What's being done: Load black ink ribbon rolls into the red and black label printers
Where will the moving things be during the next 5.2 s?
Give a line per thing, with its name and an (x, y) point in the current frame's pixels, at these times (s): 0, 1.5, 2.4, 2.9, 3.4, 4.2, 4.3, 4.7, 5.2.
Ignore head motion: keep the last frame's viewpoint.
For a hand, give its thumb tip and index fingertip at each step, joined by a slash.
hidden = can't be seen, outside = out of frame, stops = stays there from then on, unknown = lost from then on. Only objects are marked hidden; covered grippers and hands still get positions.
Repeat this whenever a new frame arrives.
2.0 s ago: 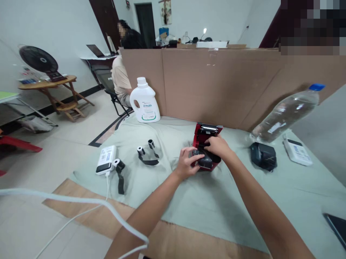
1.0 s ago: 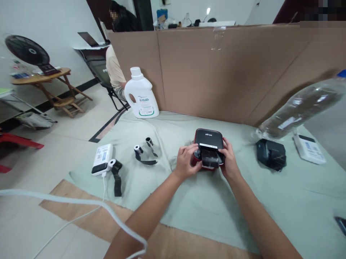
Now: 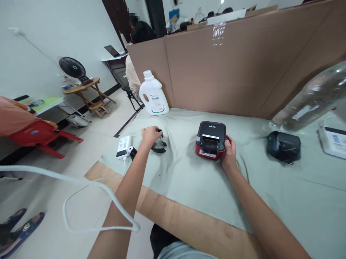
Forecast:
red and black label printer: (210, 140) (211, 140) (159, 123) stops
small black label printer: (283, 147) (283, 147) (283, 147) (283, 147) (280, 146) (208, 142) stops
thin black ribbon roll: (160, 133) hidden (140, 149) stops
left hand: (161, 132)/(159, 130) (163, 140)/(161, 136) (147, 123)/(150, 125) (153, 123)/(154, 116) (211, 172)/(216, 162) (192, 144)/(196, 138) (192, 142)/(198, 136) stops

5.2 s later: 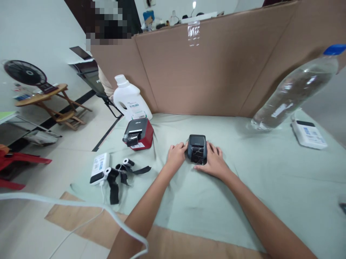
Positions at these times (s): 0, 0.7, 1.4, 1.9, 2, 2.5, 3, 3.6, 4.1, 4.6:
black ribbon roll with white core: (111, 173) (111, 173) (111, 173) (111, 173) (111, 173) (111, 173) (111, 173) (107, 173) (166, 157) (196, 141)
black ribbon roll with white core: hidden hidden (198, 145) (200, 141) (199, 141) (150, 167) (139, 185) stops
left hand: (182, 152)/(189, 143) (184, 148)/(189, 142) (193, 136)/(195, 132) (197, 143)/(199, 140) (197, 143)/(200, 139) (154, 170)/(151, 157) (142, 186)/(136, 176) (111, 174)/(106, 168) (162, 161)/(157, 153) (194, 160)/(187, 148)
right hand: (193, 167)/(205, 140) (196, 160)/(205, 141) (198, 158)/(205, 141) (199, 157)/(205, 141) (200, 157)/(205, 141) (207, 153)/(207, 139) (206, 153)/(206, 140) (206, 153)/(206, 140) (194, 158)/(187, 145) (197, 137)/(191, 132)

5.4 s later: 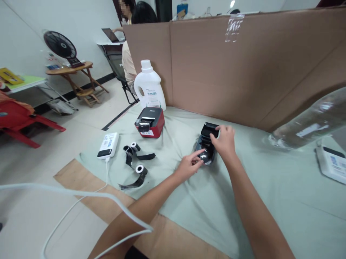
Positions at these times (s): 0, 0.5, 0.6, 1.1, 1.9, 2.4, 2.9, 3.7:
small black label printer: (206, 146) (204, 150) (204, 150) (205, 150) (204, 149) (203, 149) (202, 149) (255, 152)
left hand: (203, 162)/(204, 151) (200, 166)/(206, 166) (200, 166)/(206, 166) (200, 167)/(206, 167) (201, 166)/(206, 165) (200, 165)/(207, 165) (200, 165)/(207, 165) (200, 168)/(208, 165)
right hand: (211, 135)/(213, 128) (209, 142)/(206, 142) (208, 142)/(204, 139) (207, 142)/(208, 134) (207, 143)/(209, 136) (206, 142)/(210, 136) (207, 144)/(210, 136) (245, 147)/(258, 138)

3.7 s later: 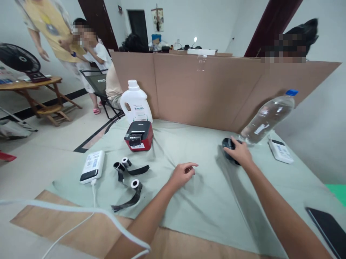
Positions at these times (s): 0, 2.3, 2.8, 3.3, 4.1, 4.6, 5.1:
red and black label printer: (139, 136) (200, 149) stops
small black label printer: (231, 150) (255, 155) stops
left hand: (192, 171)/(198, 167) (189, 147)/(188, 149) stops
right hand: (224, 147)/(231, 138) (197, 160)/(203, 145) (197, 160)/(203, 145) unknown

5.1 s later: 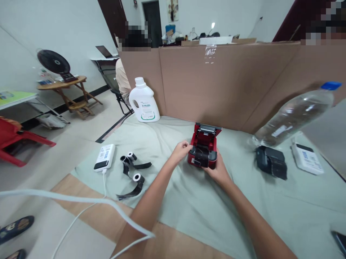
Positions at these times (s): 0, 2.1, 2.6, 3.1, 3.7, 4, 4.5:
red and black label printer: (203, 149) (196, 144) (198, 145) (200, 147) (202, 150) stops
black ribbon roll with white core: (132, 156) (132, 156) (132, 157) (174, 139) (203, 136) (201, 137) (217, 128)
black ribbon roll with white core: (202, 150) (140, 142) stops
right hand: (203, 162)/(209, 146) (137, 143)/(137, 141) (132, 156)/(132, 155) (175, 141)/(177, 136) (205, 140)/(207, 136) (204, 141)/(206, 136) (216, 131)/(216, 128)

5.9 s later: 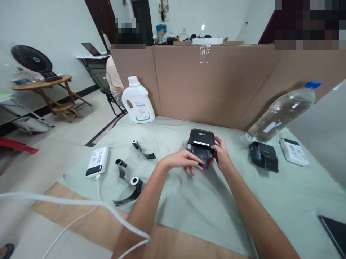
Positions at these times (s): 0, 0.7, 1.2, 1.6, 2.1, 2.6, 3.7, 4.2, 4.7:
red and black label printer: (201, 148) (201, 146) (202, 148) (201, 150) (201, 149) (201, 149) (146, 131) (139, 132) (141, 131)
black ribbon roll with white core: (136, 144) (136, 144) (136, 144) (136, 144) (135, 141) (140, 156) stops
left hand: (200, 165)/(206, 165) (192, 144)/(186, 148) (193, 143)/(189, 147) (193, 144)/(189, 148) (141, 143)/(135, 140) (139, 157)/(137, 151) (138, 126)/(138, 126) (127, 128)/(127, 127) (150, 135)/(132, 123)
right hand: (212, 146)/(213, 137) (211, 147)/(212, 137) (212, 146)/(213, 139) (211, 147)/(212, 140) (215, 147)/(212, 141) (215, 147)/(211, 141) (146, 140)/(154, 123) (145, 142)/(154, 125) (253, 151)/(267, 147)

